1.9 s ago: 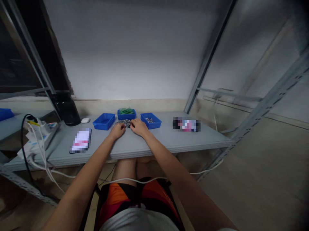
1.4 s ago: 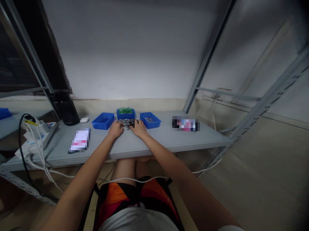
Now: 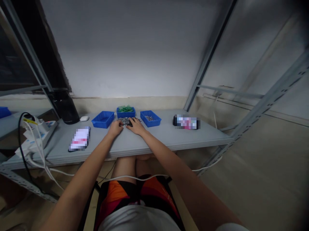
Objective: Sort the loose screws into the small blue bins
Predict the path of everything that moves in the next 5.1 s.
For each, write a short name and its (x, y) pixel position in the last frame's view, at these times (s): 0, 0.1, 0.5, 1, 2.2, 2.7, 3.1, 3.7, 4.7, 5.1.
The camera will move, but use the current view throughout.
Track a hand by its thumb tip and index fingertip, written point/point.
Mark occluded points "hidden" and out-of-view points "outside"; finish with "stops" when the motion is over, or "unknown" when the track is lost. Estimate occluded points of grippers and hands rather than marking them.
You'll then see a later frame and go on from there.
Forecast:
left hand: (121, 127)/(123, 125) (121, 127)/(122, 125) (121, 126)/(120, 125) (120, 126)/(121, 126) (118, 126)/(117, 124) (119, 126)/(119, 125) (118, 125)/(117, 125) (123, 121)/(126, 120) stops
right hand: (126, 126)/(130, 118) (127, 126)/(130, 118) (127, 127)/(130, 129) (128, 126)/(128, 128) (129, 126)/(129, 128) (129, 126)/(129, 128) (129, 126)/(129, 128) (129, 122)/(129, 119) (128, 123)/(127, 124) (129, 122)/(127, 121)

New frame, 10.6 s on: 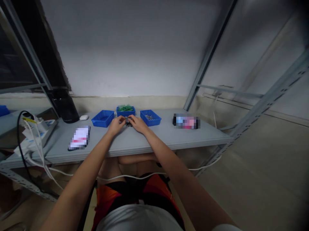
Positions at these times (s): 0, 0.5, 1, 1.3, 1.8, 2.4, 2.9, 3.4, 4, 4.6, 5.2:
small bunch of silver screws: (127, 118) (131, 117) (129, 120) (128, 122) (131, 118) (141, 111) (149, 115) (150, 117) (150, 117) hidden hidden
left hand: (126, 120)/(126, 121) (124, 120)/(125, 120) (125, 119)/(126, 119) (126, 119)/(127, 120) (126, 122)/(128, 123) (124, 122)/(125, 120) (122, 126)/(124, 126) (122, 126)/(123, 125) (121, 125)/(122, 123) (121, 125)/(121, 125) (127, 123)/(127, 124)

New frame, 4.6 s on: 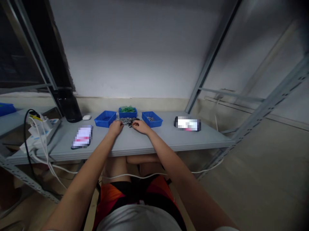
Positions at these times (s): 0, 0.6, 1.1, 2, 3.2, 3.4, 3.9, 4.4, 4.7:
left hand: (123, 125)/(123, 125) (129, 124)/(129, 125) (131, 129)/(131, 130) (132, 127)/(132, 127) (131, 126)/(130, 127) (131, 126)/(131, 127) (131, 126)/(132, 127) (131, 124)/(130, 125) (131, 126)/(130, 127)

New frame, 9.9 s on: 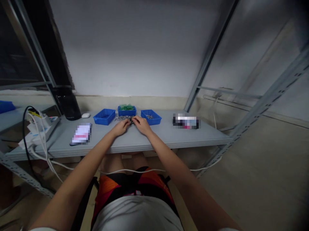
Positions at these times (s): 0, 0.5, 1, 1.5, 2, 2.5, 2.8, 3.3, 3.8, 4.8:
small bunch of silver screws: (132, 119) (131, 123) (133, 120) (133, 121) (132, 123) (144, 114) hidden hidden hidden hidden
left hand: (129, 123)/(129, 126) (128, 120)/(129, 122) (127, 124)/(128, 125) (127, 120)/(128, 121) (127, 120)/(128, 121) (123, 121)/(125, 119) (123, 124)/(124, 123) (123, 123)/(125, 119) (123, 123)/(125, 120) (124, 120)/(125, 121)
right hand: (133, 120)/(131, 120) (131, 126)/(130, 127) (133, 121)/(131, 122) (133, 123)/(131, 124) (133, 125)/(130, 125) (139, 118)/(141, 110) (135, 125)/(132, 123) (134, 126)/(132, 126) stops

